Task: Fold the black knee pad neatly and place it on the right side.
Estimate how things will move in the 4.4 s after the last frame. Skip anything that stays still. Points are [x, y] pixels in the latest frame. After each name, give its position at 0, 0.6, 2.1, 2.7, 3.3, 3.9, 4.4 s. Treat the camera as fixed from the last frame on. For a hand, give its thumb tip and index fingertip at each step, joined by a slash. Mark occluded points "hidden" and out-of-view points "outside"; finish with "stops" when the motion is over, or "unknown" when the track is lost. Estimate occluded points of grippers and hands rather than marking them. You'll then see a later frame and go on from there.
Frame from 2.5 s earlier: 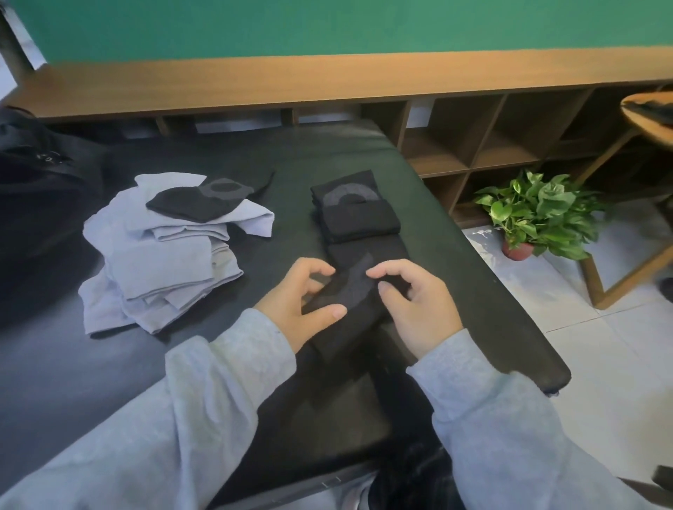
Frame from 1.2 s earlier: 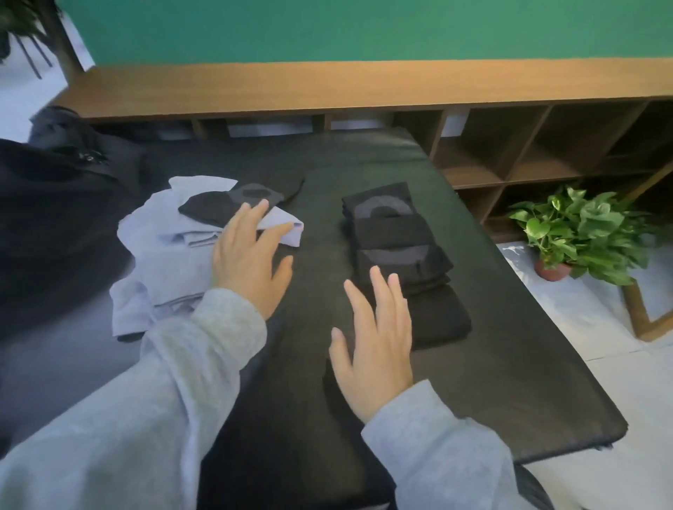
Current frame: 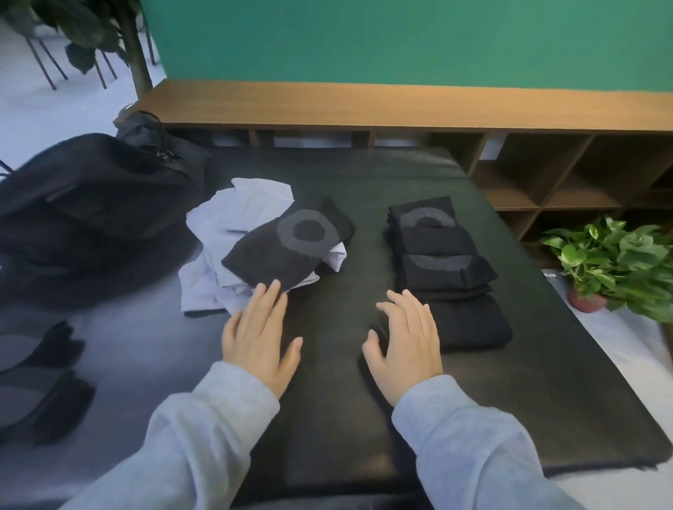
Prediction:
black knee pad with grey ring: [291, 242] [312, 299] [323, 369] [330, 366] [339, 372] [337, 384] [319, 395]
left hand: [295, 335]/[283, 302] [310, 368]/[328, 342] [302, 388]/[290, 380] [295, 378]/[277, 345] [298, 380]/[303, 370] [323, 432]/[317, 399] [304, 383]/[286, 349]
right hand: [373, 334]/[378, 310] [331, 360]/[339, 311] [344, 398]/[352, 405] [374, 382]/[390, 418] [361, 386]/[363, 398] [369, 375]/[382, 351] [341, 422]/[337, 432]

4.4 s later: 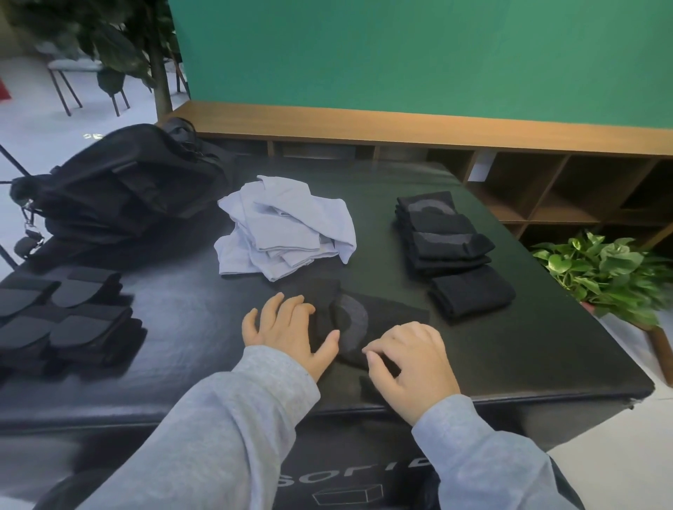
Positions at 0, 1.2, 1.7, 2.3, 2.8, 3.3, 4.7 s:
black knee pad with grey ring: [352, 324] [339, 323] [335, 328] [334, 329] [334, 322] [336, 320] [337, 340]
left hand: [334, 325]/[316, 301] [350, 373]/[341, 336] [331, 381]/[340, 365] [342, 376]/[332, 348] [309, 333]/[293, 329] [307, 343]/[312, 332] [309, 335]/[306, 335]
right hand: [370, 350]/[365, 364] [376, 354]/[362, 348] [354, 395]/[347, 356] [364, 355]/[363, 354] [362, 328]/[380, 340] [368, 335]/[362, 331] [366, 346]/[370, 340]

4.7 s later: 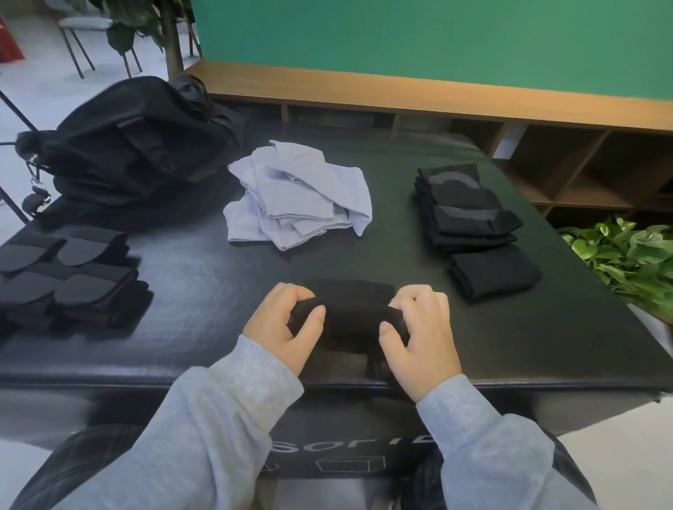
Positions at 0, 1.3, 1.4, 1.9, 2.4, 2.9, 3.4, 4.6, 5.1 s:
black knee pad with grey ring: [349, 313] [347, 317] [353, 318] [429, 294] [510, 273] [512, 257] [494, 254] [525, 253] [519, 249]
folded black knee pad with grey band: [475, 221] [475, 221] [475, 221] [475, 221] [475, 221] [475, 221] [475, 221] [508, 220] [508, 219]
stack of folded black knee pads: [455, 190] [455, 190] [455, 190] [455, 190] [455, 190] [455, 190] [455, 190] [455, 190] [469, 191]
left hand: [319, 306]/[317, 306] [310, 303]/[313, 274] [320, 305]/[324, 274] [435, 318]/[407, 277] [470, 280]/[469, 258] [501, 288]/[478, 255] [463, 268]/[466, 244] [477, 209]/[452, 194] [476, 186]/[435, 166]
right hand: [379, 321]/[383, 315] [390, 310]/[374, 283] [385, 313]/[366, 283] [436, 287]/[446, 284] [522, 275]/[555, 265] [528, 267]/[522, 247] [508, 277]/[510, 254] [548, 258]/[562, 236] [523, 251]/[542, 233]

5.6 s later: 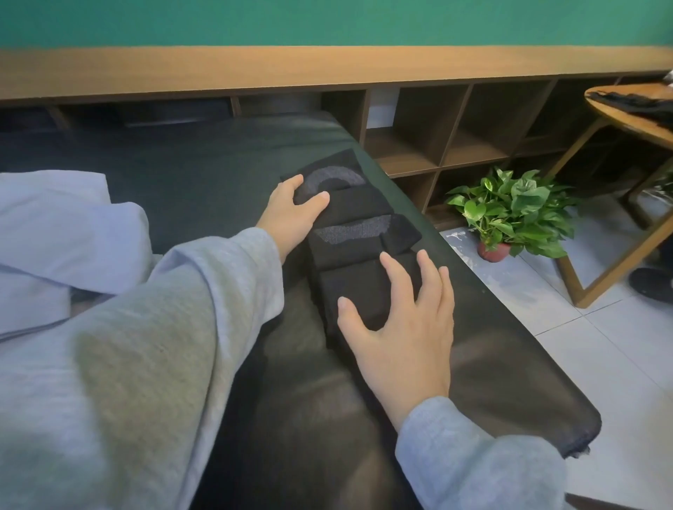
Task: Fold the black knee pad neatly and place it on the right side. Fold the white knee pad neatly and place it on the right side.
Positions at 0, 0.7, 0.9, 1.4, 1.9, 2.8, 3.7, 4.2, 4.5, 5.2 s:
white knee pad: [68, 240] [68, 240] [68, 240] [68, 240] [63, 230] [93, 389] [114, 421] [110, 422] [124, 409] [126, 446]
left hand: [327, 189]/[302, 173] [264, 282]/[243, 229] [23, 403]/[14, 337] outside [7, 425]/outside outside/[13, 408] outside outside [12, 477]/outside outside/[54, 426]
right hand: [342, 300]/[380, 252] [365, 293]/[404, 239] [336, 319]/[352, 281] [69, 380]/[74, 362] [48, 275]/[66, 283] [125, 446]/[109, 431] outside [148, 486]/outside [166, 461]/[182, 484] outside

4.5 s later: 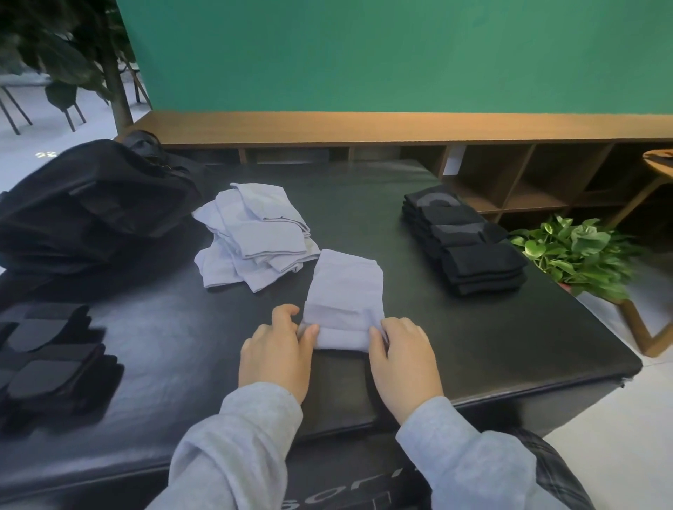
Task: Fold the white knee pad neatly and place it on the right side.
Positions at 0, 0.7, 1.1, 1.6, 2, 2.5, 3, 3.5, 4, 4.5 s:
white knee pad: [344, 302] [355, 313] [355, 316] [368, 334] [358, 343] [352, 344] [350, 339] [343, 336] [344, 334] [353, 350]
left hand: [307, 315]/[290, 300] [328, 335]/[314, 302] [339, 357]/[331, 352] [340, 345]/[330, 296] [367, 404]/[362, 369] [352, 403]/[361, 381] [331, 362]/[323, 385] [318, 337]/[310, 344] [348, 376]/[333, 349] [325, 362]/[331, 370]
right hand: [374, 323]/[378, 340] [355, 336]/[356, 354] [379, 323]/[380, 313] [366, 362]/[367, 369] [363, 427]/[362, 351] [386, 387]/[375, 355] [383, 349]/[392, 359] [378, 329]/[389, 340] [381, 376]/[365, 335] [376, 373]/[377, 372]

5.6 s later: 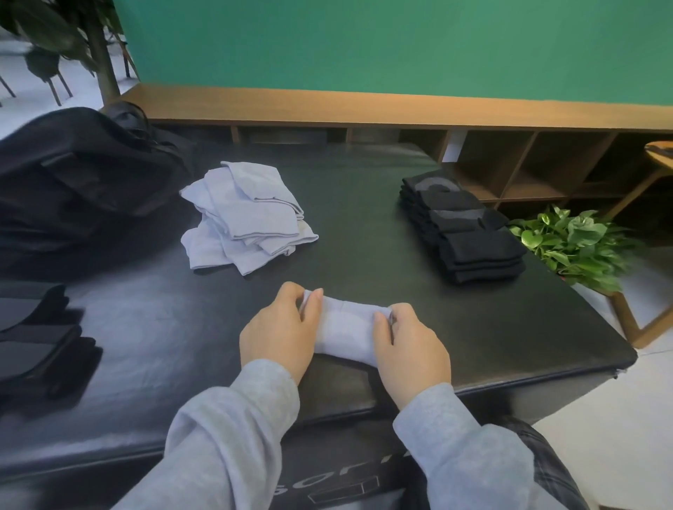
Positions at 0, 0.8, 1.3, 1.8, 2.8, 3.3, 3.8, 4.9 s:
white knee pad: [346, 329] [366, 296] [366, 223] [367, 200] stops
white knee pad: [262, 184] [262, 184] [262, 184] [262, 184] [262, 184] [260, 181] [269, 179] [305, 274]
left hand: [314, 285]/[303, 299] [289, 303]/[296, 285] [306, 278]/[297, 253] [308, 278]/[296, 254] [261, 272]/[246, 233] [262, 270]/[250, 233] [282, 260]/[255, 217] [288, 324]/[294, 307]
right hand: [383, 309]/[387, 323] [375, 316]/[364, 305] [375, 234]/[365, 236] [353, 220]/[365, 210] [279, 225]/[277, 208] [254, 203]/[251, 203] [299, 227]/[290, 203] [349, 328]/[338, 304]

